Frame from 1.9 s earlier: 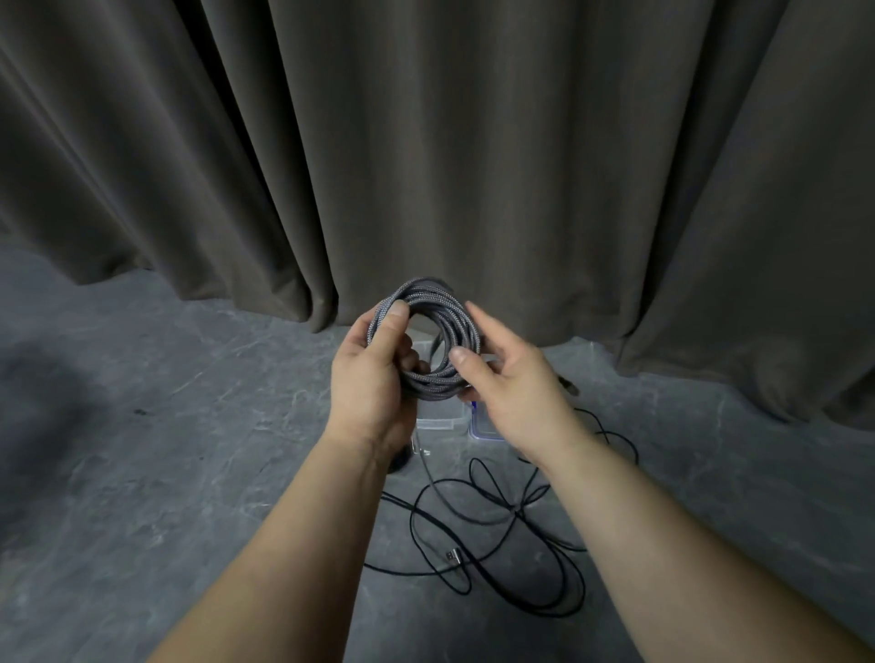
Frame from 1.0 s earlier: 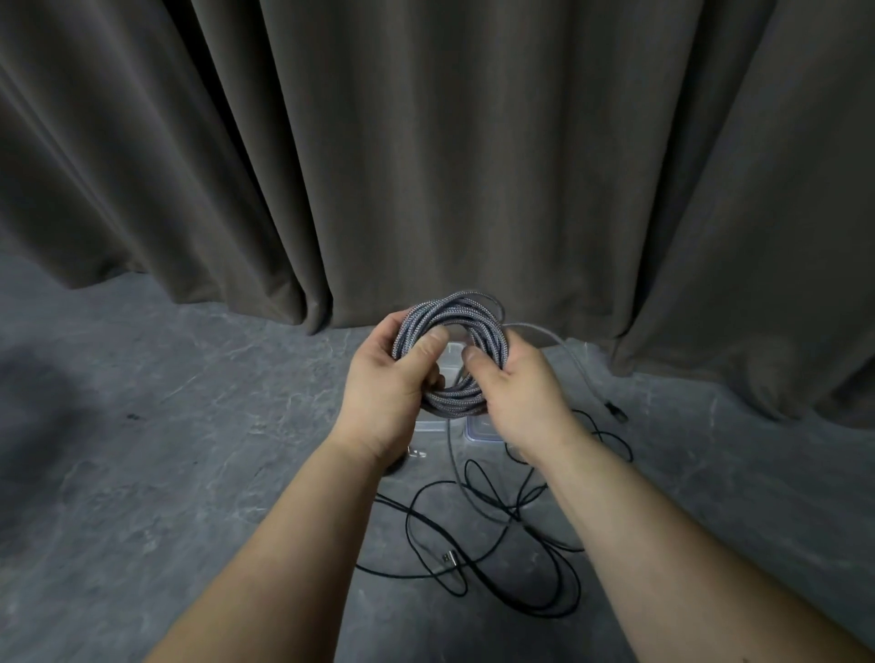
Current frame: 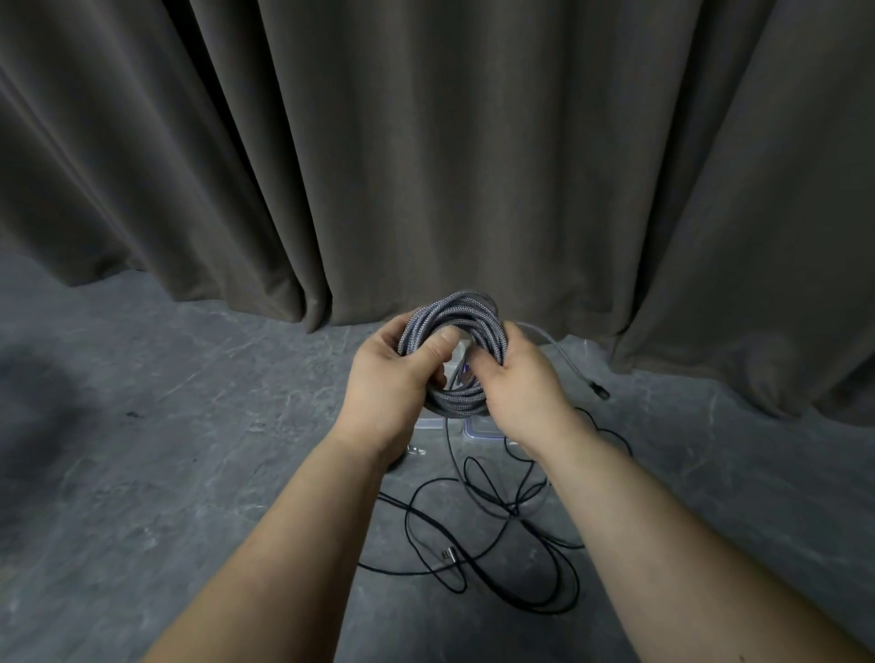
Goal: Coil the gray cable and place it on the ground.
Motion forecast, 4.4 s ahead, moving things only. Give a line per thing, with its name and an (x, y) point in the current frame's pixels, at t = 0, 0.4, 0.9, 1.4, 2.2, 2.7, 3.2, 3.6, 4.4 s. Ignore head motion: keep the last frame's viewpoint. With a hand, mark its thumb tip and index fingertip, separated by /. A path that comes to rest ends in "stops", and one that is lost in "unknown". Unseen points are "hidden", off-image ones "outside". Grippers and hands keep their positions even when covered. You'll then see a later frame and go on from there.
gray braided cable: (454, 354) (461, 362) (442, 364) (416, 339) (294, 97) outside outside outside (236, 66)
left hand: (455, 330)/(453, 324) (457, 331)/(462, 326) (432, 319)/(446, 316) (400, 277)/(412, 280) outside outside outside outside outside
right hand: (468, 339)/(467, 334) (481, 343)/(484, 338) (459, 350)/(463, 327) (540, 287)/(514, 272) (562, 44)/(547, 89) (534, 163)/(591, 200) (359, 164)/(327, 185) unknown

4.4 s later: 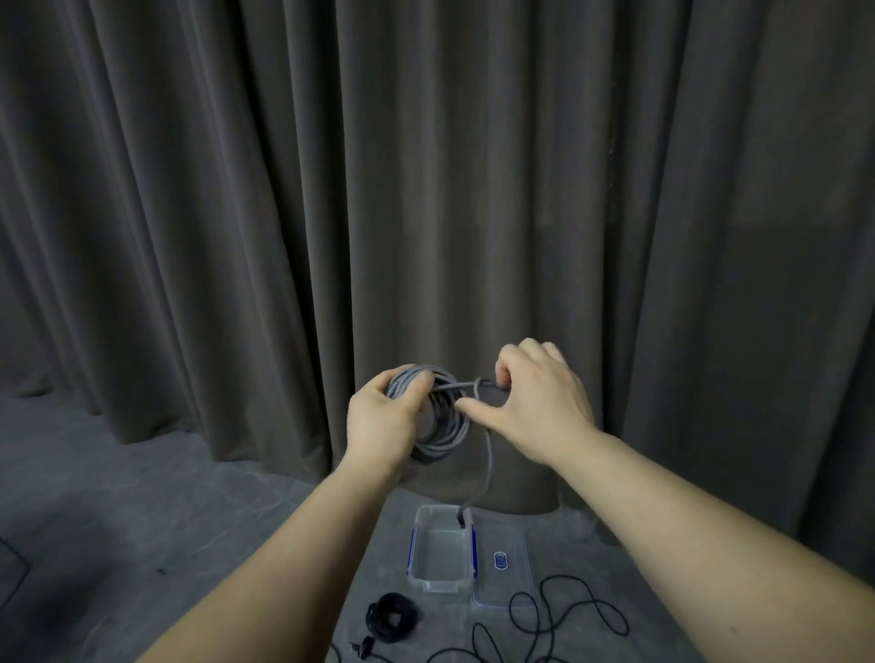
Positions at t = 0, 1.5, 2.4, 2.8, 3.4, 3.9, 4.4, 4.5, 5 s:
gray braided cable: (431, 411) (438, 405) (453, 416) (393, 388) (399, 394) (412, 399) (437, 404) (435, 405) (447, 402)
left hand: (428, 371)/(425, 367) (431, 365)/(435, 370) (451, 378)/(455, 387) (378, 349)/(379, 372) (388, 360)/(389, 372) (401, 362)/(402, 380) (431, 367)/(427, 371) (429, 368)/(423, 371) (448, 366)/(439, 364)
right hand: (457, 399)/(502, 386) (500, 412)/(506, 406) (487, 406)/(486, 392) (521, 425)/(528, 426) (514, 429)/(512, 433) (515, 399)/(507, 391) (483, 405)/(496, 382) (481, 409)/(488, 390) (483, 390)/(472, 373)

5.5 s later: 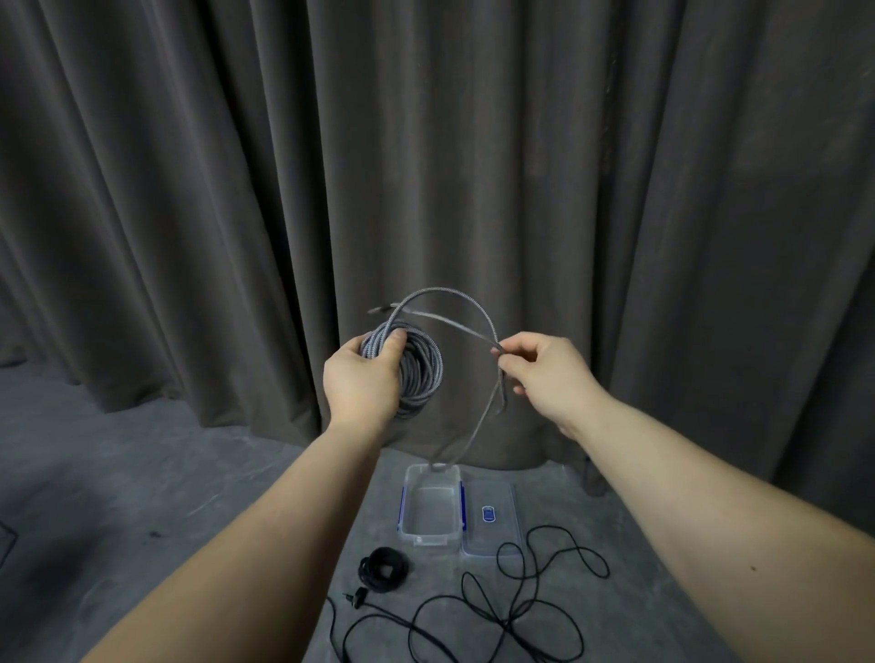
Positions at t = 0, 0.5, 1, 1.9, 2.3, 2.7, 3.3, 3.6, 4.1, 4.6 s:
gray braided cable: (407, 366) (449, 373) (415, 378) (415, 362) (413, 364) (373, 351) (412, 375) (441, 388) (449, 381) (447, 376)
left hand: (397, 326)/(397, 341) (469, 344)/(452, 341) (419, 352)/(411, 350) (416, 331)/(408, 337) (407, 337)/(403, 340) (353, 305)/(356, 330) (408, 332)/(412, 339) (427, 342)/(443, 344) (431, 331)/(445, 349) (445, 325)/(451, 335)
right hand: (502, 359)/(490, 353) (473, 348)/(460, 339) (486, 354)/(479, 342) (440, 402)/(452, 400) (525, 361)/(512, 341) (501, 412)/(486, 405) (416, 386)/(420, 374) (428, 371)/(459, 360) (465, 335)/(467, 339) (471, 316)/(455, 351)

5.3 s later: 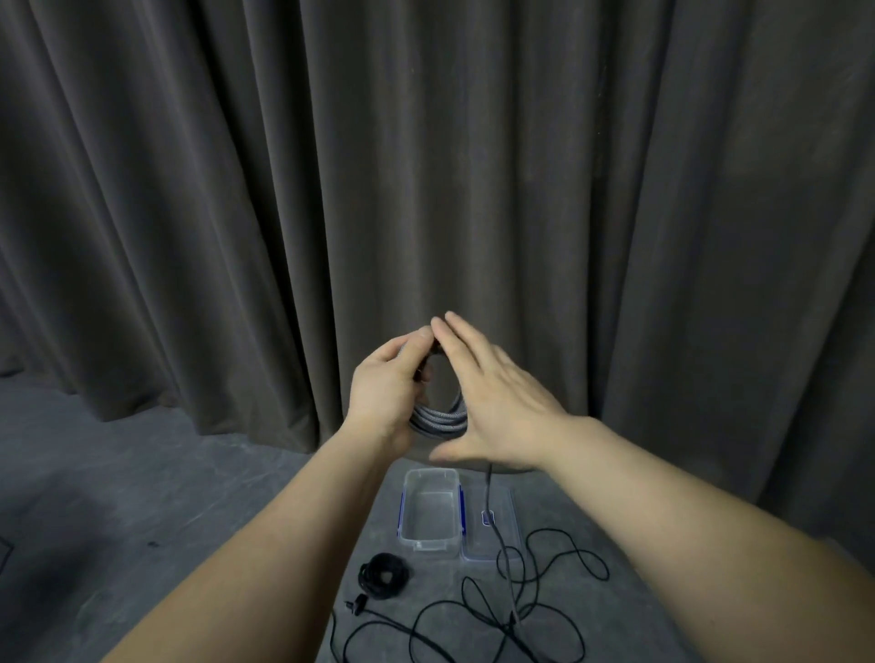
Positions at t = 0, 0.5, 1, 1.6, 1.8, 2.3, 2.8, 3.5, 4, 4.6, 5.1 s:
gray braided cable: (439, 390) (443, 367) (439, 373) (445, 381) (453, 378) (448, 374) (424, 364) (441, 366) (378, 333) (390, 378) (441, 400)
left hand: (428, 329)/(441, 335) (439, 331)/(448, 331) (413, 317)/(436, 336) (432, 338)/(442, 335) (439, 337)/(436, 313) (424, 334)/(435, 315) (411, 335)/(414, 311) (447, 349)/(448, 317) (349, 295)/(354, 285) (382, 325)/(392, 327) (429, 351)/(445, 346)
right hand: (429, 458)/(432, 312) (433, 421)/(448, 307) (414, 414)/(438, 313) (458, 325)/(443, 320) (464, 319)/(453, 327) (464, 320)/(446, 301) (430, 444)/(441, 301) (439, 425)/(444, 303) (488, 403)/(477, 369) (414, 393)/(383, 398) (412, 379)/(465, 353)

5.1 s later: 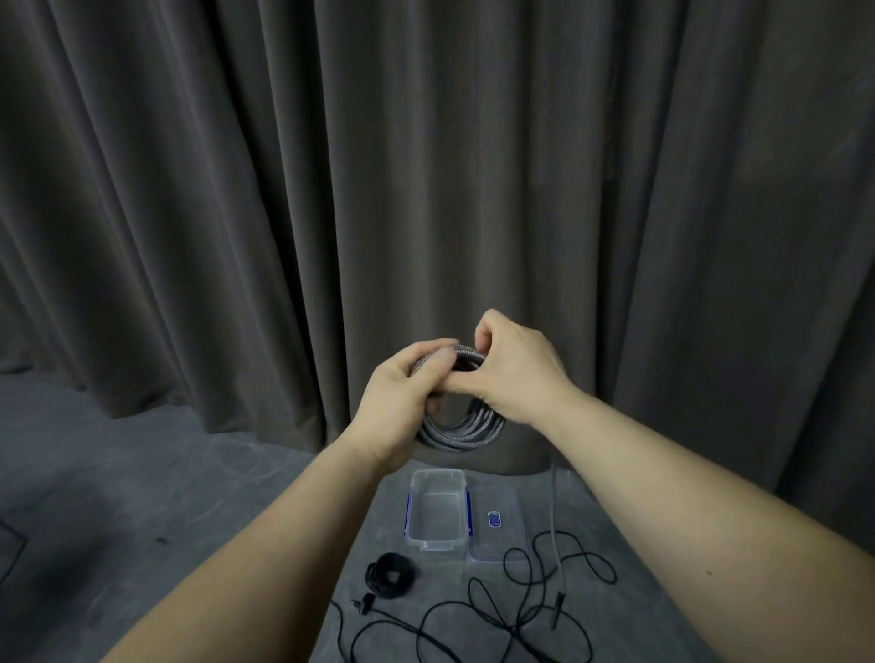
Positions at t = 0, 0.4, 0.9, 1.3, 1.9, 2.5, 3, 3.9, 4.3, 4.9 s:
gray braided cable: (458, 399) (464, 396) (476, 397) (472, 393) (419, 379) (439, 403) (451, 413) (433, 382) (435, 387) (393, 372)
left hand: (446, 351)/(462, 346) (443, 349)/(462, 344) (473, 353)/(469, 360) (467, 350)/(477, 353) (392, 328)/(405, 333) (424, 354)/(434, 350) (453, 365)/(461, 360) (423, 338)/(428, 330) (426, 343)/(431, 334) (368, 329)/(372, 325)
right hand: (430, 378)/(482, 353) (472, 344)/(448, 350) (471, 326)/(487, 371) (473, 321)/(482, 358) (511, 419)/(508, 435) (507, 331)/(510, 323) (541, 302)/(530, 297) (451, 398)/(455, 393) (444, 398)/(436, 378) (527, 334)/(526, 326)

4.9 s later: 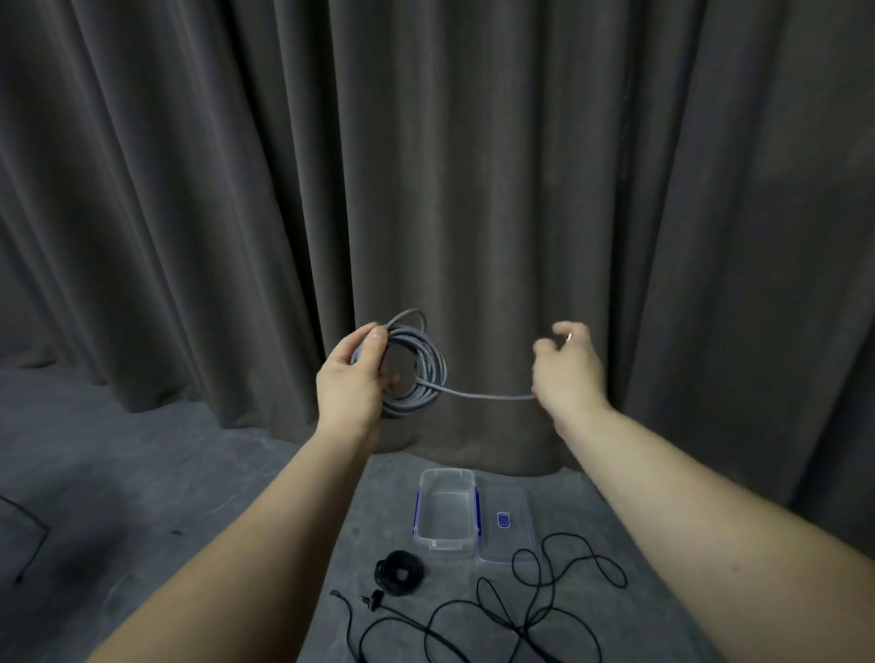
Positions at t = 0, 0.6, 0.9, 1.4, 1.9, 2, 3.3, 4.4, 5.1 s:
gray braided cable: (405, 370) (414, 375) (396, 354) (397, 353) (408, 360) (411, 359) (451, 346) (471, 372) (462, 364)
left hand: (380, 328)/(384, 324) (396, 333)/(396, 327) (373, 311)/(374, 307) (374, 311)/(374, 309) (386, 314)/(386, 313) (390, 314)/(390, 312) (443, 339)/(439, 341) (484, 321)/(464, 356) (445, 312)/(434, 352)
right hand: (539, 334)/(538, 326) (445, 389)/(433, 382) (454, 353)/(452, 371) (438, 347)/(443, 369) (452, 361)/(451, 381) (442, 360)/(465, 388) (506, 321)/(502, 328) (478, 354)/(464, 305) (514, 312)/(512, 314)

